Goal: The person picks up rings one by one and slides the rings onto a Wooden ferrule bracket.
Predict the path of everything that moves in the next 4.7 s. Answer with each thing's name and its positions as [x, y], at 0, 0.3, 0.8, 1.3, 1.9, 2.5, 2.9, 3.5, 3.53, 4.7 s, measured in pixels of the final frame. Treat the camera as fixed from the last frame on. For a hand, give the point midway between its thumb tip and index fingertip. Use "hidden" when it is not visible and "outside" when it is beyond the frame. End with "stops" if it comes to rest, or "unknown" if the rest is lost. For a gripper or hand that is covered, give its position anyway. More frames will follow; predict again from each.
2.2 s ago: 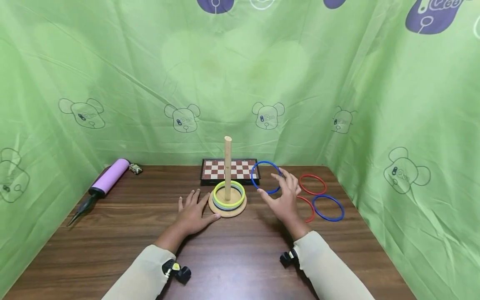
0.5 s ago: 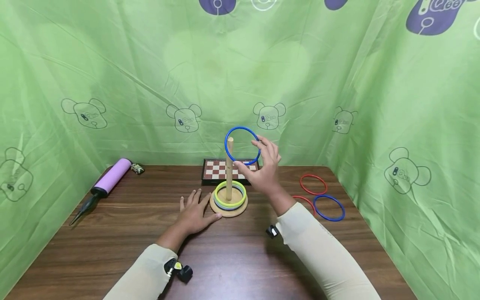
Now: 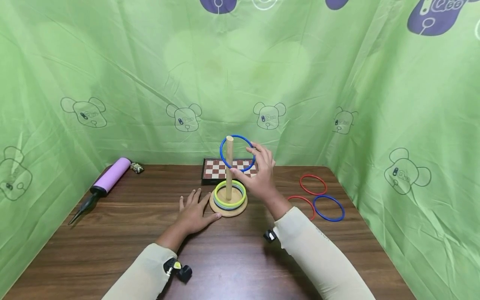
blue plastic ring: [238, 153] [237, 163] [235, 176] [234, 183] [231, 188] stops
right hand: [237, 160] [236, 169] [234, 181] [233, 188] [231, 195] [230, 196] [230, 196] [230, 196] [230, 196] [240, 196]

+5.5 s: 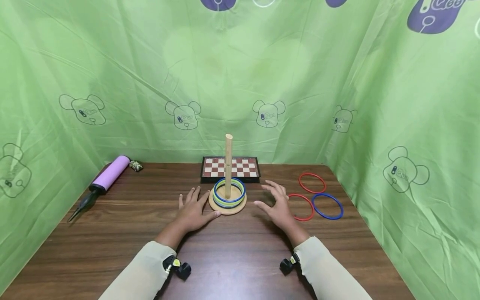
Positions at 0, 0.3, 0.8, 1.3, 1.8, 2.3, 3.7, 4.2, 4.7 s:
right hand: [257, 196] [263, 196] [284, 197] [308, 196] [321, 198] [326, 199] [325, 207] [327, 205] [323, 198]

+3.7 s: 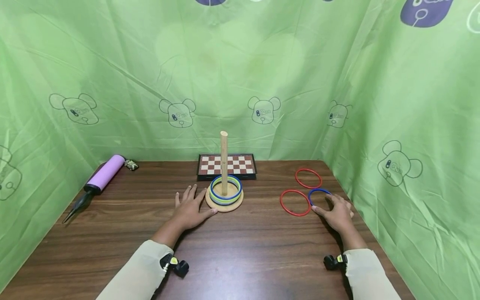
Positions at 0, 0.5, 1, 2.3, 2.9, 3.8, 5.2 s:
blue plastic ring: [323, 201] [323, 200] [320, 193] [284, 182] [271, 169] [257, 142] [231, 160]
right hand: [321, 202] [323, 200] [319, 193] [280, 185] [265, 173] [252, 146] [226, 165]

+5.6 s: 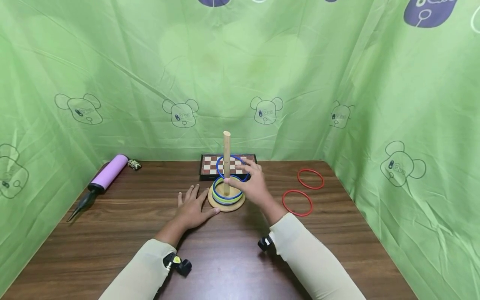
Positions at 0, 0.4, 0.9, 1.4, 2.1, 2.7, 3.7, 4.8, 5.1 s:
blue plastic ring: [233, 169] [231, 177] [229, 182] stops
right hand: [229, 174] [227, 183] [225, 187] [224, 188] [225, 188] [225, 189] [244, 191] [285, 196] [295, 198]

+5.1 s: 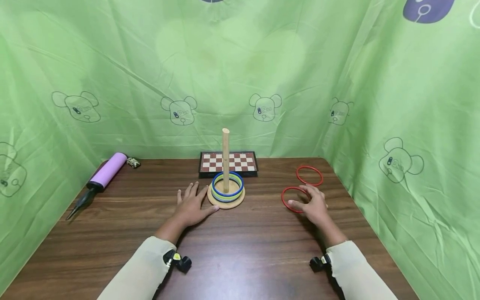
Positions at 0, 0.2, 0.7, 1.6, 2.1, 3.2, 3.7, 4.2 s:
red plastic ring: [296, 199] [296, 199] [296, 199] [296, 199] [296, 199] [291, 193] [286, 183] [278, 173]
right hand: [294, 195] [297, 196] [295, 200] [294, 202] [294, 202] [288, 195] [284, 186] [275, 176]

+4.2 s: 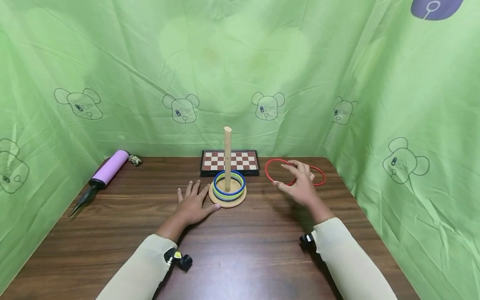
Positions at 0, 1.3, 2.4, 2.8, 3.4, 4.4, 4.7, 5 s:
red plastic ring: [281, 172] [257, 136] [235, 148] [233, 162] [231, 173] [229, 179] stops
right hand: [277, 175] [253, 139] [232, 151] [229, 163] [229, 175] [227, 182] stops

